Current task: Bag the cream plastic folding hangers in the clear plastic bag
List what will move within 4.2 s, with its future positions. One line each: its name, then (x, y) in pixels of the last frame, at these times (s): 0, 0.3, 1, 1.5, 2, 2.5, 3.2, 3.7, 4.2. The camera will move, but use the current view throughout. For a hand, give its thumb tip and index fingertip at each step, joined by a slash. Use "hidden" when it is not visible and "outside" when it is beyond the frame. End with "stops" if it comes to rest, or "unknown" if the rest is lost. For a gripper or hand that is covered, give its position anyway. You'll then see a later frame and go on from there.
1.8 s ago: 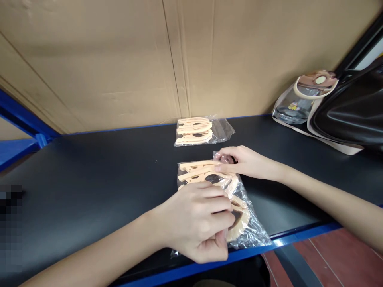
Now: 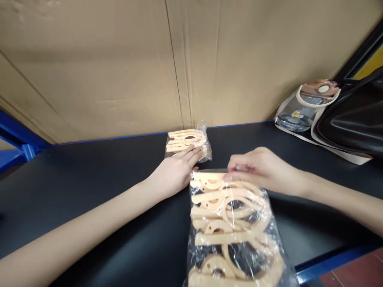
clear bag of cream folding hangers: (232, 228) (205, 152) (187, 143) (190, 138) (192, 136) (192, 136) (192, 136) (192, 136) (192, 128)
clear bag of cream folding hangers: (187, 144) (174, 154) (187, 161) (192, 153) stops
left hand: (196, 167)/(204, 153) (202, 183)/(204, 169) (173, 171)/(170, 147) (176, 159)/(174, 150) (190, 188)/(183, 161) (201, 203)/(198, 174) (201, 203)/(199, 174) (174, 136)/(172, 128) unknown
right hand: (225, 177)/(235, 180) (200, 115)/(211, 123) (201, 105)/(199, 113) (202, 131)/(200, 120) (207, 168)/(201, 160) (215, 187)/(206, 166) (220, 181)/(207, 170) (223, 127)/(217, 128) (200, 123)/(198, 129)

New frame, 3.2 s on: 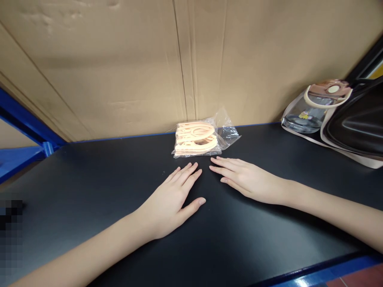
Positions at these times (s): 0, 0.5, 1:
left hand: (204, 200)/(202, 173) (180, 135)/(178, 127) unknown
right hand: (223, 180)/(210, 169) (228, 127)/(221, 128) (205, 123)/(202, 129)

